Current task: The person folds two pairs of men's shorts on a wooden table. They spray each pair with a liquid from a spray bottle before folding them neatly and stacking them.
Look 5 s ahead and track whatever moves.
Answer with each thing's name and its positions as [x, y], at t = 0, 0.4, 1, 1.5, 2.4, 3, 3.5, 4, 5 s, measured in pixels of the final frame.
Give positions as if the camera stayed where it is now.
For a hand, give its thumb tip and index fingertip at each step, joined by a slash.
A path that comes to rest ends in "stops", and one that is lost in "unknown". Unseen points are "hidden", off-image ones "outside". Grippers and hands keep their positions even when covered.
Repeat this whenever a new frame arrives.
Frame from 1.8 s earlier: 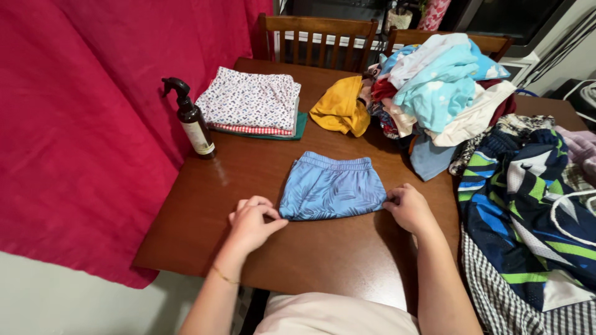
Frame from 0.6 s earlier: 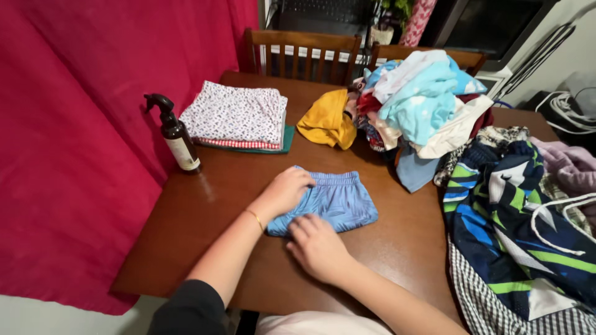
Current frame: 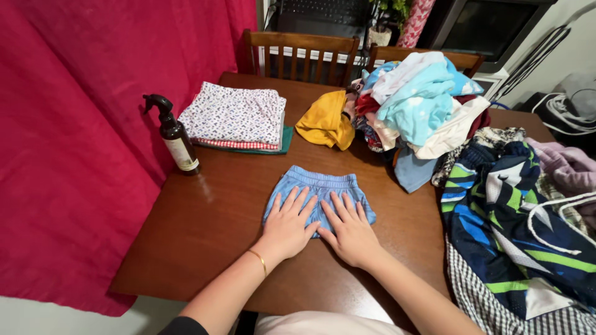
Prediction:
light blue patterned shorts: [319, 202] [319, 202] [319, 207] [322, 211] [319, 209] [298, 188] [260, 110] [239, 92] [214, 98]
left hand: [318, 224]/[314, 197] [302, 242]/[294, 217] [295, 207]/[276, 198] [288, 218]/[284, 179] [283, 224]/[290, 195] [253, 200]/[268, 175] [212, 116]/[233, 90] [211, 94]/[209, 75] [243, 111]/[234, 98]
right hand: [321, 232]/[325, 202] [347, 254]/[351, 227] [350, 202]/[369, 200] [360, 209]/[366, 193] [364, 205]/[358, 177] [345, 203]/[332, 170] [304, 144]/[297, 102] [269, 124]/[265, 88] [277, 127]/[283, 102]

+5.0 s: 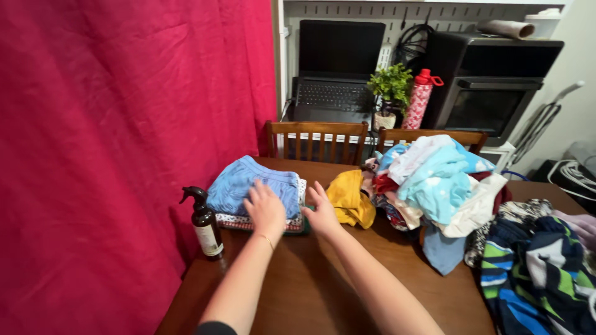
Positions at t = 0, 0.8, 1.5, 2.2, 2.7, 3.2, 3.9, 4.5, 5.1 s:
light blue patterned shorts: [250, 187] [267, 194] stops
navy shorts with green and blue pattern: [538, 276] [538, 276] outside outside outside [539, 329] [502, 317] [485, 311] [457, 308]
left hand: [273, 196]/[265, 184] [419, 298]/[404, 277] [426, 312]/[418, 290] [428, 313]/[415, 285] [430, 313]/[416, 282] [398, 270]/[411, 269] [411, 277]/[413, 269] [395, 272]/[399, 264] [356, 252]/[358, 242]
right hand: [303, 210]/[309, 186] [440, 301]/[439, 284] [525, 288]/[533, 282] outside outside [415, 310]/[413, 282] [580, 333]/[573, 320] [553, 319]/[562, 313] [552, 313]/[591, 297]

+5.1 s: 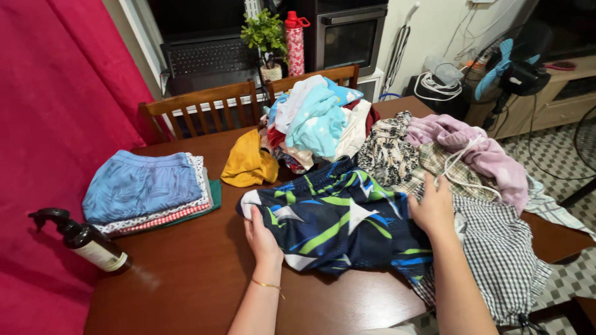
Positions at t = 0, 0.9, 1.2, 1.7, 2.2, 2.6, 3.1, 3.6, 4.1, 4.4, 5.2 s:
navy shorts with green and blue pattern: [340, 220] [286, 243] [275, 251] [262, 258] [261, 255] [241, 272] [241, 272] [241, 272] [241, 272] [244, 266] [256, 264]
brown spray bottle: [91, 246] [91, 246] [91, 246] [91, 246] [91, 246] [91, 246] [78, 246] [230, 204] [346, 229] [349, 231] [347, 271]
left hand: [252, 208]/[255, 198] [310, 219]/[294, 204] [293, 231]/[286, 222] [267, 248]/[273, 244] [269, 254]/[277, 254] [192, 251]/[205, 237] [112, 238]/[60, 251] [248, 215]/[233, 216] [355, 249]/[341, 207] [299, 284]/[289, 240] [250, 210]/[252, 194]
right hand: [409, 194]/[428, 172] [320, 240]/[315, 220] [305, 269]/[289, 246] [319, 231]/[314, 223] [300, 314]/[298, 305] [302, 305]/[279, 293] [306, 238]/[299, 227] [314, 238]/[307, 222] [338, 227]/[336, 197] [344, 222]/[339, 185] [328, 264]/[309, 239]

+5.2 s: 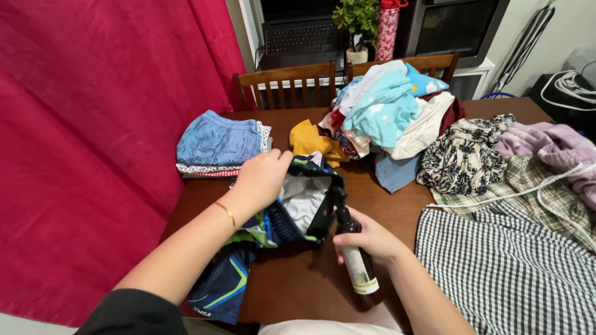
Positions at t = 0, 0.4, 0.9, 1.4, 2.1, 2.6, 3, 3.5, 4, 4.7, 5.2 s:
navy shorts with green and blue pattern: [270, 219] [274, 223] [263, 207] [270, 106] [255, 102] [244, 95] [258, 146] [251, 101] [265, 112] [280, 197] [287, 200]
brown spray bottle: [355, 255] [365, 243] [374, 240] [343, 168] [348, 195] [373, 210] [379, 204] [360, 211] [349, 221] [309, 200] [205, 198]
left hand: [279, 174]/[284, 161] [291, 255]/[290, 249] [295, 136]/[280, 135] outside outside outside outside outside outside [276, 216]/[284, 206] [250, 231]/[234, 211]
right hand: [336, 241]/[328, 215] [347, 225]/[345, 208] [362, 221]/[351, 189] [326, 152]/[320, 108] [328, 195]/[318, 157] [357, 204]/[353, 157] [370, 199]/[356, 155] [348, 208]/[340, 162] [335, 219]/[330, 172] [314, 179]/[320, 150] [218, 200]/[232, 145]

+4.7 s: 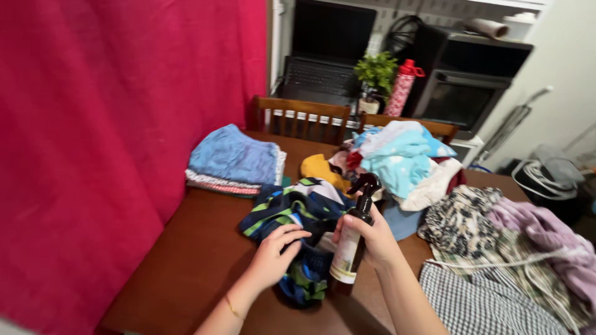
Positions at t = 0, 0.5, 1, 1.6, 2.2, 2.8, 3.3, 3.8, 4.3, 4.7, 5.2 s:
navy shorts with green and blue pattern: [300, 228] [305, 232] [305, 232] [305, 232] [305, 232] [318, 244] [316, 226] [336, 175] [336, 150] [336, 176] [339, 156]
brown spray bottle: [352, 240] [165, 228] [168, 190] [168, 182] [176, 181] [221, 198] stops
left hand: [296, 247]/[307, 239] [270, 257]/[255, 233] [208, 210]/[187, 198] [200, 205]/[180, 199] [194, 207]/[166, 194] [301, 246]/[302, 232] [373, 266]/[354, 256] [298, 90]/[306, 62] [260, 33]/[248, 29] [262, 42]/[259, 43] [271, 67]/[213, 57]
right hand: [347, 218]/[353, 191] [255, 221]/[277, 170] [251, 257]/[259, 220] [254, 261]/[258, 228] [255, 266]/[255, 230] [370, 235]/[363, 219] [368, 184]/[368, 171] [428, 114]/[418, 81] [474, 116]/[481, 123] [484, 127]/[483, 116] [488, 136]/[489, 127]

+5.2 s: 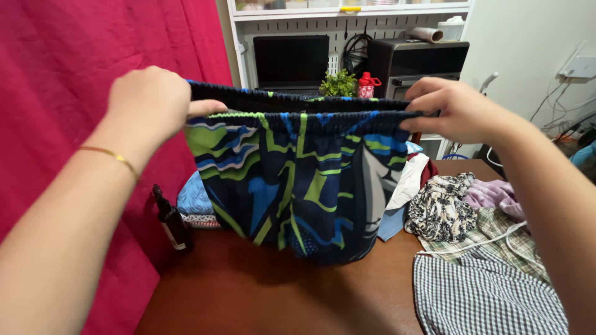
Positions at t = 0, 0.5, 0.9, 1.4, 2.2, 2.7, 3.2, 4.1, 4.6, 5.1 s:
navy shorts with green and blue pattern: [298, 172] [298, 199] [323, 226] [332, 248] [340, 243] [306, 188] [302, 194] [302, 214] [277, 208] [298, 224]
left hand: [219, 111]/[168, 112] [229, 99]/[206, 105] [257, 163]/[249, 143] [265, 212]/[302, 188] [293, 220]/[323, 201] [300, 116]/[298, 118] [301, 114]/[295, 124] [308, 158]/[297, 139] [279, 154]/[259, 129] [261, 134]/[263, 141]
right hand: [407, 130]/[407, 123] [423, 115]/[421, 106] [415, 134]/[414, 112] [407, 162]/[401, 151] [395, 157]/[387, 147] [357, 147]/[337, 139] [329, 151]/[336, 143] [363, 161]/[354, 137] [334, 182]/[336, 164] [341, 170]/[344, 156]

